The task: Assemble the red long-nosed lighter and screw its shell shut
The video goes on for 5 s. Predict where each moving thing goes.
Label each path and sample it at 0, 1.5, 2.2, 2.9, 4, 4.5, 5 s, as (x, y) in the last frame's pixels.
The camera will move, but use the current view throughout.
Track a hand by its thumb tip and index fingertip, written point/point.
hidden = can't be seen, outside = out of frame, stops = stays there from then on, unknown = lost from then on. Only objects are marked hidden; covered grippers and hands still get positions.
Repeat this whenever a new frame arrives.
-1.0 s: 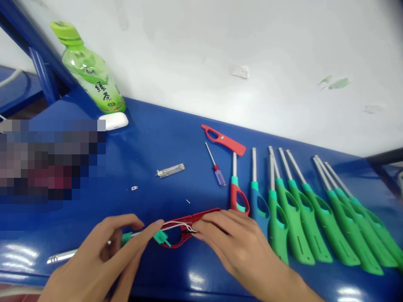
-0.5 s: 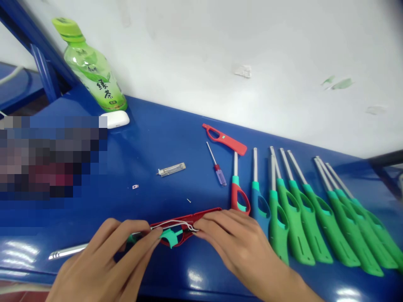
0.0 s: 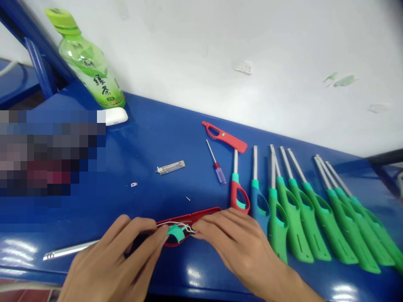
metal nozzle tube with green collar: (91, 244) (94, 243) (85, 249) (85, 255) (88, 252) (91, 250) (94, 248)
green lighter trigger: (176, 232) (177, 236) (180, 226) (181, 223) stops
left hand: (145, 244)/(165, 232) (150, 231)/(168, 231) (154, 231)/(165, 213) (157, 222)/(168, 217) (152, 226)/(171, 219) (153, 224)/(171, 218) (152, 222)/(171, 218)
right hand: (201, 229)/(196, 232) (200, 232)/(190, 242) (190, 232)/(184, 222) (192, 227)/(184, 216) (194, 227)/(185, 214) (197, 228)/(188, 213) (208, 224)/(195, 222)

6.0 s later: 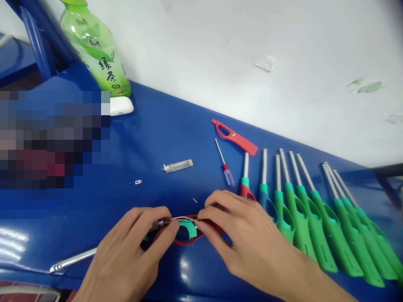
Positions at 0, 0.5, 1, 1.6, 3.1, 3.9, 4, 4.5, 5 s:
red lighter body shell: (204, 226) (204, 228) (204, 229) (203, 228) (206, 223) (204, 226) (202, 229) (200, 233) (197, 234)
metal nozzle tube with green collar: (93, 252) (97, 243) (101, 240) (100, 240) (105, 242) (106, 239) (102, 244) (115, 241) (115, 241)
green lighter trigger: (190, 227) (190, 229) (190, 230) (189, 229) (192, 230) (189, 232) (187, 235) stops
left hand: (154, 226)/(176, 223) (152, 229)/(177, 224) (154, 231)/(176, 227) (154, 231)/(176, 224) (179, 238)/(182, 229) (175, 238)/(180, 231) (169, 241)/(179, 233) (140, 245)/(158, 225) unknown
right hand: (201, 220)/(195, 226) (202, 220)/(199, 232) (205, 221)/(202, 233) (202, 222)/(198, 232) (228, 235)/(210, 231) (226, 241)/(206, 232) (223, 246)/(203, 234) (221, 244)/(202, 233) (232, 244)/(203, 235)

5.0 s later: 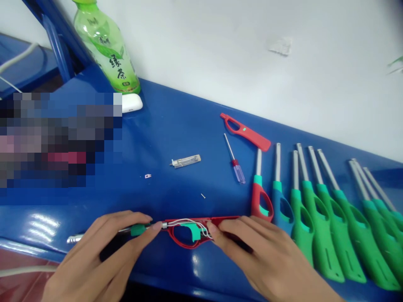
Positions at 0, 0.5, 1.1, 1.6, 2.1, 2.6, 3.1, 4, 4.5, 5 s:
metal nozzle tube with green collar: (127, 231) (127, 230) (127, 228) (82, 249) (131, 230) (132, 230) (134, 230) (127, 228) (128, 227) (129, 225)
right hand: (241, 242)/(211, 230) (240, 242)/(210, 231) (238, 242)/(209, 230) (236, 239)/(209, 228) (236, 239)/(211, 229) (236, 239)/(211, 230) (234, 238)/(210, 230) (236, 240)/(211, 231) (234, 239)/(209, 229) (227, 236)/(209, 230)

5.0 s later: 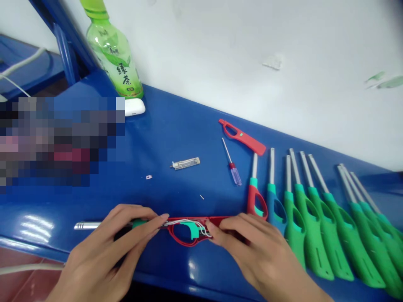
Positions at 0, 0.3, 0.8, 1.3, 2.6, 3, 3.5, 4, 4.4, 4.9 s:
metal nozzle tube with green collar: (131, 224) (131, 226) (134, 225) (134, 225) (134, 225) (134, 225) (134, 225) (114, 225) stops
clear fuel tank: (186, 163) (186, 163) (186, 163) (201, 178) (183, 203) (183, 203) (178, 214) (225, 194) (213, 227) (216, 245)
small metal lever clip: (149, 177) (149, 177) (149, 177) (153, 176) (172, 197) (173, 198) (169, 205) (212, 192) hidden hidden
left hand: (146, 231)/(166, 218) (143, 233)/(166, 221) (140, 185)/(144, 171) (149, 175)/(151, 176) (156, 202)/(166, 204) (158, 204)/(154, 227) (148, 212)/(150, 241) (178, 217)/(191, 211) (170, 232)/(184, 220) (156, 236)/(182, 222)
right hand: (225, 235)/(207, 230) (227, 240)/(218, 223) (196, 174)/(191, 158) (206, 181)/(202, 175) (186, 218)/(180, 197) (186, 217)/(180, 195) (179, 229)/(175, 205) (229, 202)/(215, 194) (215, 217)/(204, 213) (222, 229)/(204, 216)

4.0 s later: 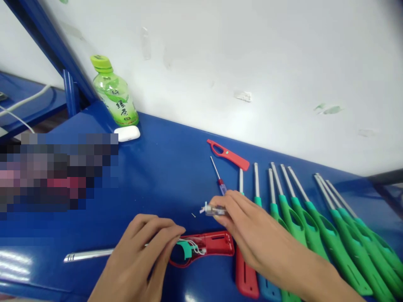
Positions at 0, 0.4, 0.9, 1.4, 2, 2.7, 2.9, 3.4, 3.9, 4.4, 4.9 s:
red lighter body shell: (201, 247) (195, 250) (193, 249) (194, 249) (196, 244) (196, 250) stops
clear fuel tank: (215, 211) (206, 245) (207, 263) (208, 270) (208, 243) (209, 238) (208, 238) (205, 239) stops
small metal lever clip: (203, 210) hidden hidden hidden hidden (200, 239) (199, 239) hidden hidden hidden hidden
left hand: (171, 238)/(184, 231) (164, 255)/(177, 241) (149, 262)/(176, 244) (153, 264)/(176, 249) (174, 243)/(190, 234) (175, 244)/(192, 238) (177, 245)/(191, 237) (177, 244)/(191, 238) (169, 247)/(191, 241) (172, 246)/(188, 240) (172, 242)/(190, 242)
right hand: (218, 219)/(206, 212) (208, 236)/(197, 232) (212, 246)/(196, 235) (212, 244)/(196, 238) (210, 246)/(199, 230) (213, 240)/(205, 241) (212, 240)/(204, 239) (208, 245)/(200, 238) (207, 246)/(198, 236) (209, 241)/(200, 233) (206, 246)/(200, 238)

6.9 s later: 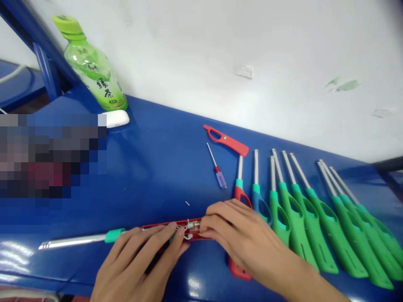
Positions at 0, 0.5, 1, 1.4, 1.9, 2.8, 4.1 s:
red lighter body shell: (188, 231) (184, 227) (180, 235) (171, 235) (177, 235) (177, 233) (196, 247)
metal nozzle tube with green collar: (94, 238) (94, 234) (75, 244) (92, 237) (97, 237) (96, 238) (83, 230)
green lighter trigger: (171, 234) (171, 229) (169, 239) (165, 236) (168, 236) (168, 234) (185, 247)
clear fuel tank: (197, 226) (205, 220) (201, 227) hidden hidden hidden hidden
red lighter cover shell: (227, 140) (228, 140) (234, 136) (179, 230) (176, 233) (175, 230) (195, 245)
left hand: (169, 257)/(185, 240) (172, 252)/(184, 235) (143, 244)/(165, 229) (118, 238)/(131, 221) (131, 244)/(145, 226) (106, 250)/(119, 222) (137, 266)/(155, 229)
right hand: (207, 228)/(202, 231) (236, 154)/(230, 141) (237, 149)/(233, 131) (204, 245)/(190, 221) (196, 242)/(185, 221) (207, 239)/(187, 219) (206, 250)/(191, 227)

